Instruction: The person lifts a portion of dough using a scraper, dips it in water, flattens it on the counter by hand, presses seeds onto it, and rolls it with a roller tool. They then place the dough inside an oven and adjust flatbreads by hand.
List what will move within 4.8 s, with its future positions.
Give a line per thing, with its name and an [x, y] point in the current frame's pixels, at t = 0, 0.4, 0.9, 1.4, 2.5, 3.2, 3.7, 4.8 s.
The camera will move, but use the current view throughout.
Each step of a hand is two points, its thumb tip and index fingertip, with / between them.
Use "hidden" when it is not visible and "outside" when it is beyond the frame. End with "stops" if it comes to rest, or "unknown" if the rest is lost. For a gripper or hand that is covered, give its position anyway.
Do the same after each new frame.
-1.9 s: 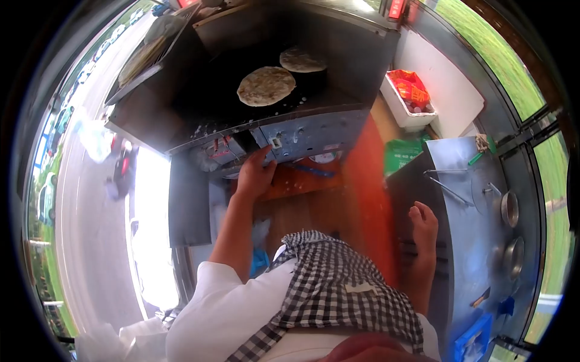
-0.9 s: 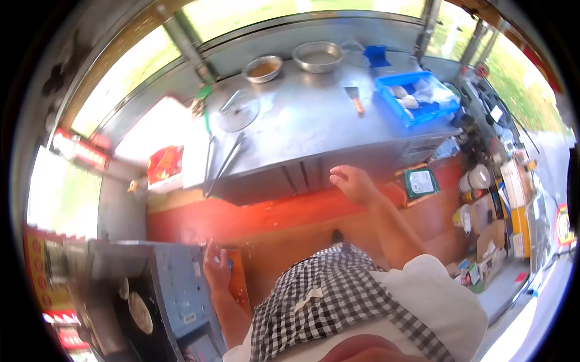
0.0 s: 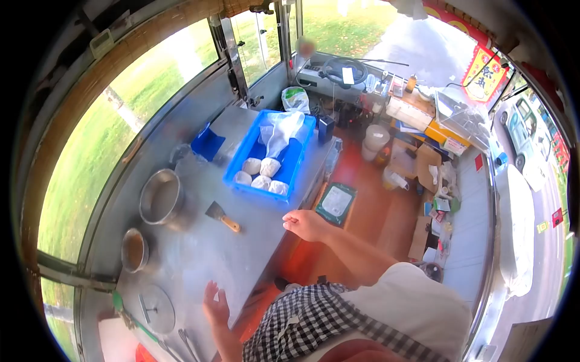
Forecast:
metal scraper with wooden handle: [223, 217] [223, 217] [218, 213] [216, 212] [224, 184] [260, 155] [273, 175] [271, 160]
left hand: [220, 290]/[210, 281] [218, 233]/[211, 227] [232, 215]/[219, 217] [221, 212]/[217, 208] [199, 194]/[203, 195] [238, 180]/[242, 183] [255, 188]/[252, 193] [255, 188]/[252, 193]
right hand: [285, 224]/[287, 219] [271, 200]/[273, 197] [266, 171]/[267, 170] [247, 179]/[247, 179] [235, 165]/[234, 170] [266, 135]/[264, 139] [269, 165]/[270, 167] [273, 153]/[267, 152]

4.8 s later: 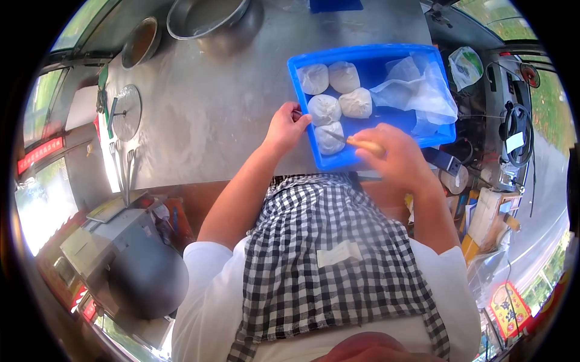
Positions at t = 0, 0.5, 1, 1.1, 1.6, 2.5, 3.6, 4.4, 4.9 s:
metal scraper with wooden handle: [353, 142] [350, 130] [336, 128] [335, 127] [333, 127] [328, 124] [368, 126] [365, 134] [353, 135]
right hand: [362, 153]/[361, 139] [362, 145]/[359, 132] [346, 136]/[340, 126] [344, 135]/[338, 125] [342, 135]/[336, 125] [334, 132]/[330, 123] [382, 122]/[381, 118] [384, 129]/[385, 128] [370, 128]/[370, 127]

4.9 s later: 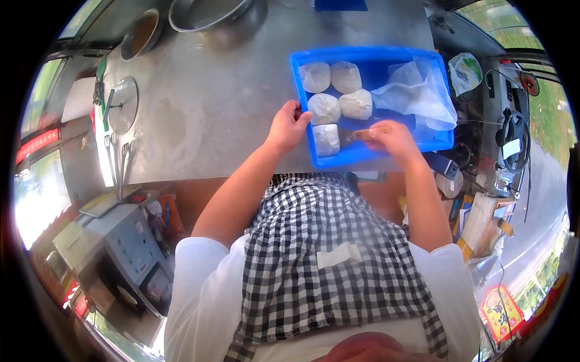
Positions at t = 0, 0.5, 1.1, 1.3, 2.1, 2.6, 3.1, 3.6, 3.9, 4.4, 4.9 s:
metal scraper with wooden handle: [353, 136] [363, 131] [391, 129] [396, 127] [314, 89] [258, 99] [267, 59] [275, 48] [266, 51] [257, 70] [219, 94]
white dough portion: [326, 139] [325, 126] [342, 136] [344, 137] [188, 94] [180, 32] [219, 13] [219, 15] [223, 16] [162, 56] [169, 109]
left hand: [310, 114]/[304, 109] [327, 133]/[327, 110] [333, 140]/[337, 127] [338, 146]/[339, 130] [163, 83]/[185, 77] [170, 26]/[181, 21] [215, 14]/[208, 2] [221, 19]/[207, 8] [224, 20]/[216, 12] [154, 48]/[159, 44] [169, 103]/[157, 96]
right hand: [371, 130]/[370, 129] [392, 131]/[389, 130] [414, 137]/[411, 136] [419, 137]/[416, 135] [347, 93]/[349, 93] [293, 106]/[299, 107] [300, 67]/[306, 70] [307, 57]/[312, 60] [300, 59]/[306, 61] [289, 73]/[298, 73] [244, 89]/[254, 86]

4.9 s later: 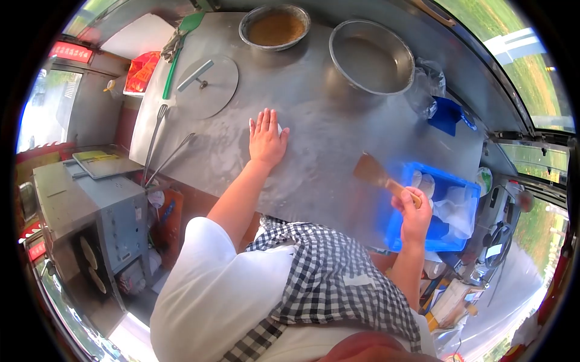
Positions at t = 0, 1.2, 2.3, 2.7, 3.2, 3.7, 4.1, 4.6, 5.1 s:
metal scraper with wooden handle: [384, 180] [350, 146] [324, 134] [324, 134] [324, 134] [324, 134] [324, 134] [324, 134] [341, 137]
white dough portion: [275, 131] [273, 141] [271, 140] [273, 145] stops
left hand: [285, 130]/[273, 111] [295, 169]/[297, 145] [233, 152]/[227, 134] [232, 149]/[227, 131] stops
right hand: [406, 191]/[406, 188] [373, 156]/[367, 156] [245, 156]/[249, 129] [265, 129]/[259, 133] [322, 71]/[316, 71] [288, 57]/[283, 61] [288, 79]/[282, 87] [353, 97]/[351, 100] [357, 165]/[369, 162]

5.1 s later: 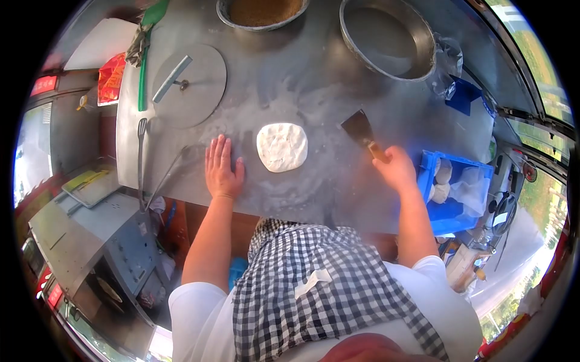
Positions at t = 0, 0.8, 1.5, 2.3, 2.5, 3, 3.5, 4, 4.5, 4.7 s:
metal scraper with wooden handle: [366, 138] [316, 112] [260, 140] [249, 107] [254, 131] [278, 215] [286, 169] [339, 117] [371, 104] [365, 104]
right hand: [378, 160]/[390, 155] [337, 109]/[343, 98] [283, 130]/[282, 118] [264, 111]/[254, 99] [269, 134]/[258, 124] [289, 218]/[279, 209] [301, 176]/[298, 162] [366, 112]/[366, 106] [391, 117]/[399, 111] [362, 77]/[367, 71]

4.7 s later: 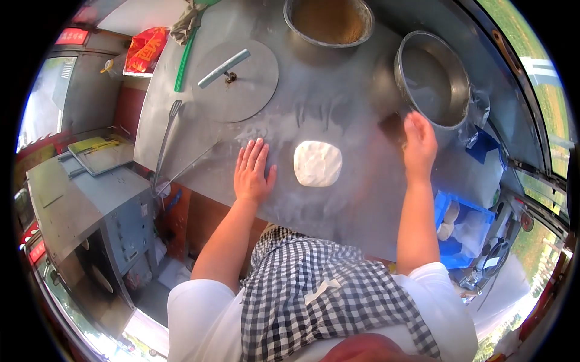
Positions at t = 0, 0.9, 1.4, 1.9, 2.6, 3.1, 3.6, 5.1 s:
left hand: [271, 166]/[266, 145] [270, 167]/[265, 144] [271, 165]/[267, 144] [272, 166]/[266, 145] [271, 164]/[264, 145] [335, 171]/[341, 145] [335, 184]/[343, 158] [291, 200]/[287, 168]
right hand: [409, 119]/[412, 112] [349, 34]/[333, 35] [333, 141]/[322, 145] [314, 159]/[301, 164] [327, 160]/[313, 163] [374, 167]/[360, 166] [379, 178]/[365, 177] [320, 156]/[313, 156]

